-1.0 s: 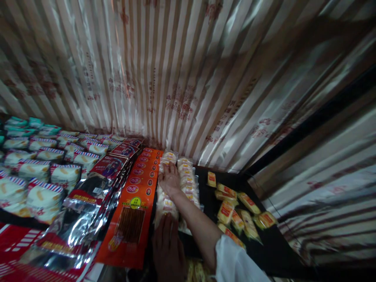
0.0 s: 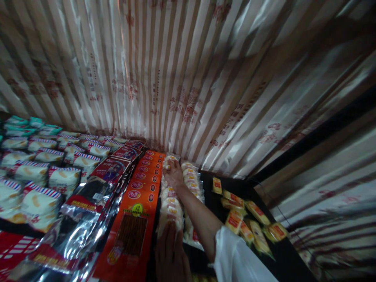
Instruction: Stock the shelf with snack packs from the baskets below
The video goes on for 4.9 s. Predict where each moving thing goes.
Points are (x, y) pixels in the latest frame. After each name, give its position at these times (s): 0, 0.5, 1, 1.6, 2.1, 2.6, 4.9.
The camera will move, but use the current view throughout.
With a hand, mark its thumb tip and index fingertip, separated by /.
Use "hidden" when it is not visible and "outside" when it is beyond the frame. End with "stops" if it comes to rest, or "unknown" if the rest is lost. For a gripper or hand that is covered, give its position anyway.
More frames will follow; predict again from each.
row of round white snack packs: (193, 196) (193, 196) (193, 196) (193, 196) (193, 196) (194, 204) (186, 194)
left hand: (183, 250)/(183, 230) (178, 250)/(181, 230) (175, 248)/(180, 231) (177, 249)/(178, 228) (175, 249)/(178, 227) (175, 248)/(178, 230) (197, 248)/(204, 238)
right hand: (165, 169)/(169, 161) (165, 168)/(166, 162) (167, 172)/(170, 164) (166, 172)/(169, 164) (165, 172)/(169, 164) (196, 169)/(195, 164) unknown

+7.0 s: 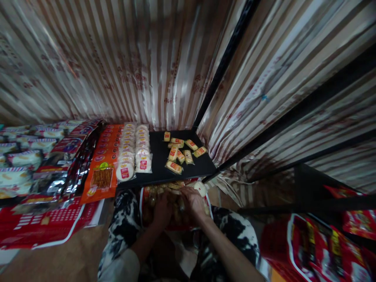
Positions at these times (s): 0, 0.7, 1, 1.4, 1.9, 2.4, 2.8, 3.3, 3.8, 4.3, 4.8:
round white snack pack with red label: hidden (149, 194) (145, 187) (143, 172) (144, 168) (144, 166) (143, 161) (143, 158) stops
right hand: (182, 193)/(177, 192) (154, 193)/(154, 189) (149, 189)/(151, 188) (148, 174)/(149, 174) (151, 168)/(150, 166) (150, 165)/(151, 162) (150, 162)/(150, 159) (149, 159)/(150, 157) (148, 157)/(150, 155) (149, 159)/(150, 155) (186, 191)/(183, 188)

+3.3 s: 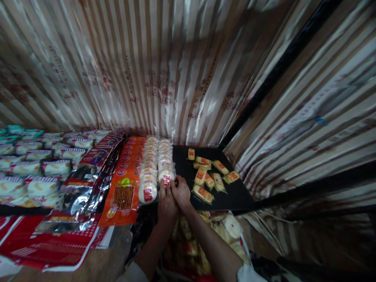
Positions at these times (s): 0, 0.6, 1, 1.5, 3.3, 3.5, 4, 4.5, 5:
round white snack pack with red label: hidden hidden hidden hidden (195, 239) (187, 228) (180, 218) (172, 192) (169, 187)
left hand: (173, 196)/(172, 181) (174, 191)/(169, 179) (174, 192)/(171, 180) (198, 237)/(207, 233) (188, 236)/(183, 226) (183, 229)/(176, 219) (183, 233)/(177, 229) unknown
right hand: (173, 181)/(173, 178) (172, 178)/(173, 175) (173, 182)/(174, 176) (221, 232)/(216, 226) (214, 252)/(216, 255) (206, 245)/(204, 243) (188, 229)/(189, 224) (180, 192)/(178, 189) (175, 186)/(176, 182)

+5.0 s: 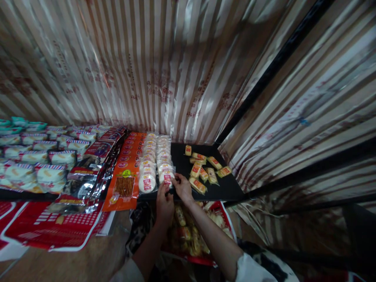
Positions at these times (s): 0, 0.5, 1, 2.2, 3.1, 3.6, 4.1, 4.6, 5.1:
round white snack pack with red label: hidden hidden hidden hidden hidden hidden (186, 216) (177, 230) (172, 200)
left hand: (169, 195)/(169, 185) (169, 192)/(169, 182) (183, 214)/(190, 213) (192, 233)/(199, 232) (186, 242)/(192, 242) unknown
right hand: (173, 178)/(173, 175) (172, 177)/(173, 172) (198, 216)/(193, 218) (214, 208)/(210, 208) (210, 211)/(214, 209) (204, 220)/(198, 212) (192, 224)/(187, 218) (183, 224)/(176, 209) (179, 196)/(177, 193)

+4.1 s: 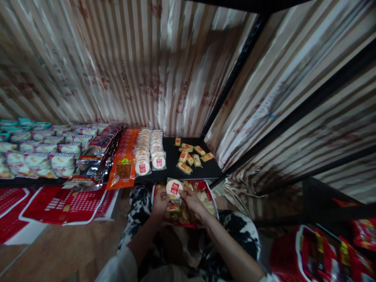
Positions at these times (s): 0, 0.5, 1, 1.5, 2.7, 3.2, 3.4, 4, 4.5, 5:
round white snack pack with red label: (174, 188) (167, 196) (163, 176) (161, 167) (160, 163) stops
left hand: (171, 195)/(167, 192) (158, 195)/(165, 192) (156, 181)/(160, 174) (159, 184)/(163, 175) (161, 181)/(163, 175) (179, 210)/(184, 206) (185, 218)/(191, 213) (176, 205)/(178, 204) (166, 200)/(160, 192) (168, 199)/(164, 197)
right hand: (177, 190)/(175, 189) (171, 191)/(166, 181) (168, 172)/(167, 172) (166, 167)/(165, 166) (169, 169)/(168, 165) (204, 205)/(205, 199) (203, 212)/(203, 208) (189, 198)/(188, 200) (179, 194)/(179, 197) (178, 184)/(177, 180)

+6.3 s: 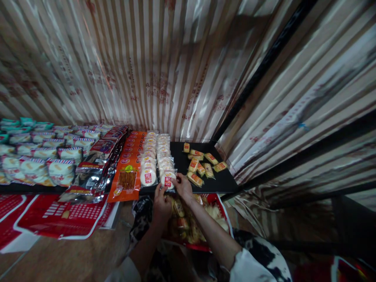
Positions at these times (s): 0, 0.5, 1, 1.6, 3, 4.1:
round white snack pack with red label: hidden hidden hidden hidden (168, 208) (147, 182)
left hand: (165, 198)/(167, 188) (167, 196)/(167, 185) (171, 204)/(176, 198) (201, 244)/(207, 244) (165, 209)/(161, 211) (148, 186)/(139, 175)
right hand: (172, 179)/(172, 177) (172, 176)/(174, 172) (193, 198)/(190, 194) (212, 230)/(218, 219) (176, 209)/(176, 201) (154, 182)/(149, 171)

